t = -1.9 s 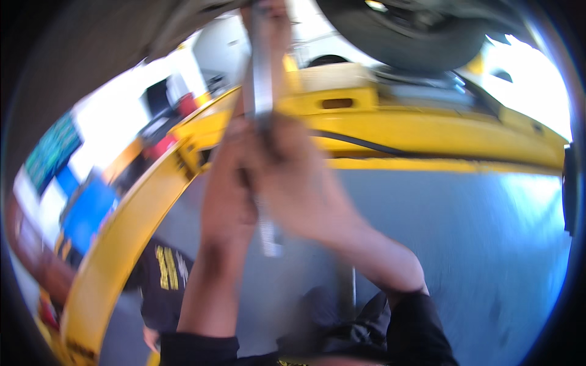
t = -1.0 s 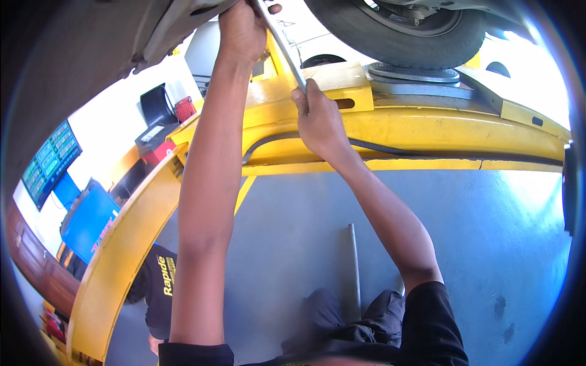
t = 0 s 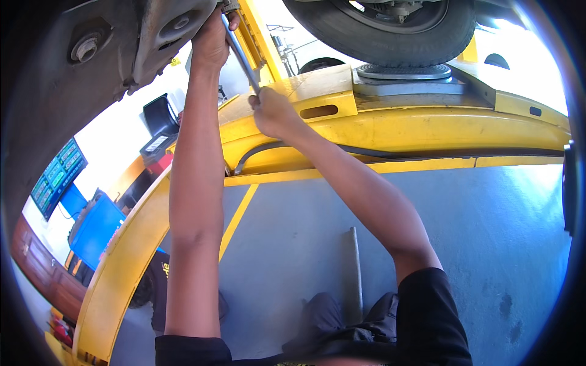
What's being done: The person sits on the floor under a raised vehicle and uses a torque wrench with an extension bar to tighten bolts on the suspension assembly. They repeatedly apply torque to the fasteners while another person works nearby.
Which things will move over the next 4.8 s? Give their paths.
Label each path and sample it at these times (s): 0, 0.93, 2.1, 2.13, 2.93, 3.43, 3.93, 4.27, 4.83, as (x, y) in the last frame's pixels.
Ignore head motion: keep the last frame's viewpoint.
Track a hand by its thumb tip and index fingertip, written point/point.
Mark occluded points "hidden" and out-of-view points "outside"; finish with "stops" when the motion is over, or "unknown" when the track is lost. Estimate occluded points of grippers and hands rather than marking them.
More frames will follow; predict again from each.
long silver torque wrench: (243, 59) (269, 65) (257, 111) (258, 111) (262, 97) (271, 87) (266, 96) (263, 97) (204, 84)
left hand: (216, 3)/outside (210, 30)/(244, 11) (259, 130)/(288, 168) (256, 134)/(284, 173) (275, 123)/(304, 157) (277, 120)/(311, 134) (271, 124)/(308, 144) (273, 126)/(308, 152) (247, 128)/(245, 141)
right hand: (252, 97)/(261, 101) (302, 115)/(303, 135) (382, 144)/(387, 154) (381, 144)/(386, 155) (383, 138)/(391, 140) (385, 136)/(392, 137) stops

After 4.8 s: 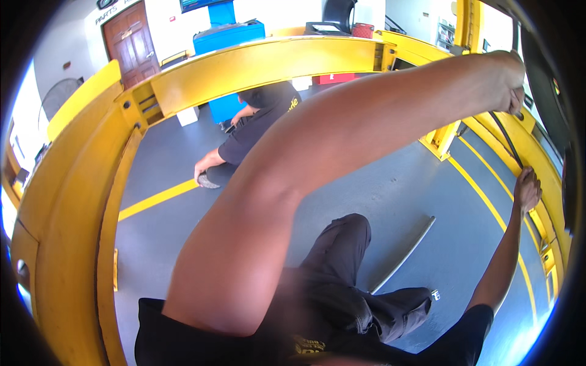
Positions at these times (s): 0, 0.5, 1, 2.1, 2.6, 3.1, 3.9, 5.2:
long silver torque wrench: (516, 41) (512, 42) (511, 44) (513, 71) (508, 80) (510, 67) stops
left hand: (513, 72)/(516, 76) (507, 52)/(512, 78) (507, 59)/(512, 84) (514, 99)/(506, 119) (510, 101)/(504, 105) (507, 97)/(500, 108) (510, 100)/(505, 113) (508, 86)/(508, 104)

